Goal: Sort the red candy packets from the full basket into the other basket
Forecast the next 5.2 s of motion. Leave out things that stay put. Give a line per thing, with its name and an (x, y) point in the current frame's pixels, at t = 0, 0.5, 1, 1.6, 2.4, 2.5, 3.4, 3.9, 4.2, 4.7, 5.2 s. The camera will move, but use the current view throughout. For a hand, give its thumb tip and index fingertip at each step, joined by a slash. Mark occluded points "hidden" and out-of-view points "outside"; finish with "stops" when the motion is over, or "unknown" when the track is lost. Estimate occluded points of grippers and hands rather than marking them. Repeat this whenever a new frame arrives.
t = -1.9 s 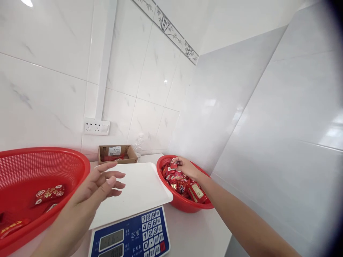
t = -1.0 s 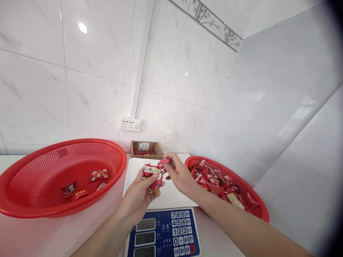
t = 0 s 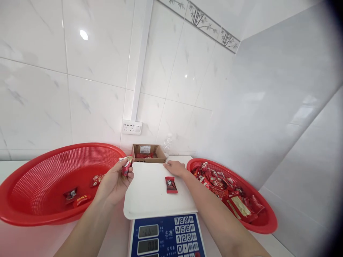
blue digital scale with white tray: (162, 211) (160, 220) (163, 222) stops
red candy packet with white label: (125, 161) (122, 159) (143, 167) (161, 176) (157, 199) (158, 198) (159, 202) (159, 202) (159, 202) (159, 202) (163, 205)
red and gold candy packet with white circle: (126, 168) (127, 167) (149, 181) (154, 194) (154, 174) (155, 174) (159, 177) (156, 186) (154, 187) stops
left hand: (128, 160)/(131, 158) (126, 159)/(129, 157) (151, 170)/(138, 154) (159, 180)/(153, 190) (154, 174)/(152, 161) (155, 175)/(153, 161) (158, 179)/(159, 172) (151, 174)/(151, 162) (152, 175)/(153, 163) (154, 175)/(153, 165) (163, 208)/(173, 206)
right hand: (163, 163)/(166, 166) (158, 165)/(161, 170) (153, 157)/(147, 166) (160, 170)/(164, 175) (163, 205)/(157, 206) (161, 208)/(156, 207) (166, 178)/(162, 176) (160, 181)/(157, 178) (155, 186)/(152, 184) (199, 179)/(195, 178) (209, 198)/(203, 190)

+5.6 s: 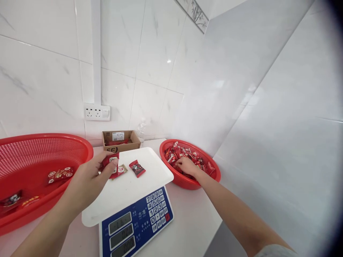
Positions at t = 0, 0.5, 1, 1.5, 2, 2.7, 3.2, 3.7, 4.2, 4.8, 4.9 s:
red candy packet with white label: (111, 165) (102, 162) (101, 162) (106, 164) (108, 165) (111, 166) (104, 164) (99, 165) (92, 164) (98, 165) (99, 165)
red candy packet with gold character: hidden (156, 160) (129, 183) stops
red and white patterned candy packet: hidden hidden hidden hidden hidden hidden (171, 144) (128, 160) (123, 163) (135, 161) (135, 161)
left hand: (118, 159)/(116, 162) (109, 152)/(108, 151) (107, 152)/(106, 151) (115, 153)/(111, 152) (116, 154)/(112, 153) (117, 156)/(117, 151) (112, 154)/(112, 149) (108, 155)/(109, 146) (100, 154)/(104, 149) (106, 156)/(108, 147) (106, 156)/(108, 147)
right hand: (176, 164)/(175, 168) (160, 152)/(155, 154) (159, 158)/(155, 155) (177, 171)/(176, 161) (178, 159)/(176, 161) (173, 167)/(172, 167) (173, 144)/(172, 142) (134, 153)/(127, 156) (131, 168)/(126, 160) (116, 181)/(113, 173) (118, 180)/(115, 172)

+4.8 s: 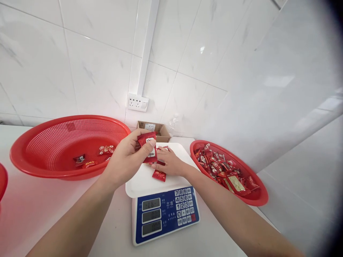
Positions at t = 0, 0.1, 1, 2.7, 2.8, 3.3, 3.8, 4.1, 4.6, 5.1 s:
red candy packet with white label: (148, 147) (149, 147) (154, 151) (158, 154) (159, 154) (159, 153) (159, 154) (158, 154) (158, 155) (154, 145)
small red candy packet: hidden hidden hidden hidden hidden hidden hidden hidden (206, 156) (202, 143)
left hand: (157, 140)/(155, 133) (156, 140)/(155, 133) (165, 145)/(160, 137) (168, 149)/(158, 145) (172, 150)/(161, 145) (172, 144)/(162, 141) (170, 145)/(162, 144) (169, 146)/(162, 143) (167, 147)/(161, 142) (159, 139)/(157, 137)
right hand: (150, 166)/(147, 159) (152, 166)/(149, 158) (172, 147)/(169, 142) (202, 159)/(203, 162) (203, 157)/(204, 160) (204, 157)/(206, 156) (203, 157)/(203, 157) (203, 158)/(204, 158) (204, 157)/(205, 156) (202, 143)/(199, 142)

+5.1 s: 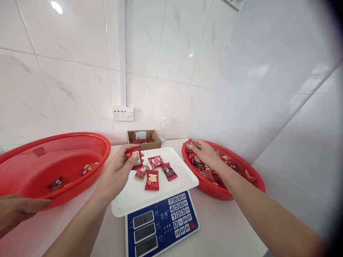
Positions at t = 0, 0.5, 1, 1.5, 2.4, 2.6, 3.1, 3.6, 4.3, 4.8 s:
dark red candy packet with black picture: (169, 171) (169, 171) (169, 171) (169, 171) (169, 171) (169, 171) (169, 171) (169, 171) (169, 162) (110, 140)
red candy packet with white label: (135, 157) (135, 159) (137, 160) (170, 162) (203, 166) (201, 168) (199, 169) (200, 170) (197, 170) (196, 171)
red and gold candy packet with white circle: (141, 172) (141, 172) hidden hidden hidden hidden (135, 161) hidden hidden hidden
red candy packet with gold character: (152, 180) (152, 180) (152, 180) (152, 180) (152, 176) (152, 175) (130, 160) hidden hidden hidden
small red candy packet: (190, 145) (160, 171) hidden hidden (176, 172) (176, 172) (176, 172) (176, 172) hidden hidden
left hand: (137, 150)/(138, 148) (142, 155)/(137, 140) (144, 158)/(140, 144) (169, 170)/(169, 153) (174, 181)/(163, 156) (164, 184)/(155, 155) (141, 163)/(133, 159) (130, 156)/(126, 147) (175, 166)/(169, 161) (116, 145)/(111, 141)
right hand: (189, 145)/(188, 144) (158, 173)/(156, 159) (141, 182)/(142, 165) (170, 159)/(160, 157) (202, 163)/(194, 161) (198, 166)/(190, 162) (195, 167)/(187, 162) (198, 166)/(189, 164) (196, 167)/(188, 166) (195, 168)/(187, 166)

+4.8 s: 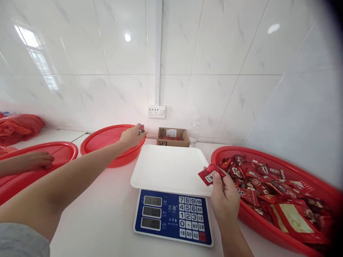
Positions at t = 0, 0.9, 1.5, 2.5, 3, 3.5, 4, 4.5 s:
dark red candy packet with black picture: (141, 131) (126, 146) stops
red candy packet with white label: (211, 175) (197, 171) (171, 161) (172, 156) stops
long red candy packet with round logo: hidden hidden hidden hidden hidden hidden (247, 171) (222, 162)
left hand: (145, 135)/(142, 132) (148, 155)/(150, 148) (153, 152)/(155, 142) (151, 151)/(153, 144) (152, 153)/(154, 146) (153, 154)/(155, 147) (155, 157)/(157, 150) (158, 161)/(163, 156)
right hand: (215, 173)/(209, 170) (196, 168)/(194, 164) (174, 157)/(175, 149) (223, 187)/(220, 176) (222, 171)/(231, 183) unknown

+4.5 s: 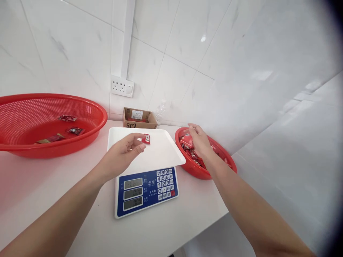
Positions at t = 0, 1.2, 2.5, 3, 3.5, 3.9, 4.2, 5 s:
long red candy packet with round logo: (187, 139) (148, 137) (137, 142) (144, 144) (143, 143) (142, 142) (137, 145) (138, 145)
red and yellow candy packet: hidden hidden hidden hidden hidden (189, 138) (185, 130) (151, 146)
left hand: (147, 143)/(146, 139) (133, 133)/(132, 128) (145, 141)/(142, 139) (149, 146)/(145, 143) (146, 143)/(143, 141) (146, 143)/(142, 141) (143, 146)/(143, 142) (139, 157)/(144, 146)
right hand: (190, 127)/(187, 125) (154, 133)/(148, 135) (192, 147)/(196, 139) (194, 145)/(195, 142) (186, 145)/(182, 138) (189, 144)/(186, 145) (190, 134)/(186, 134) (151, 158)/(146, 147)

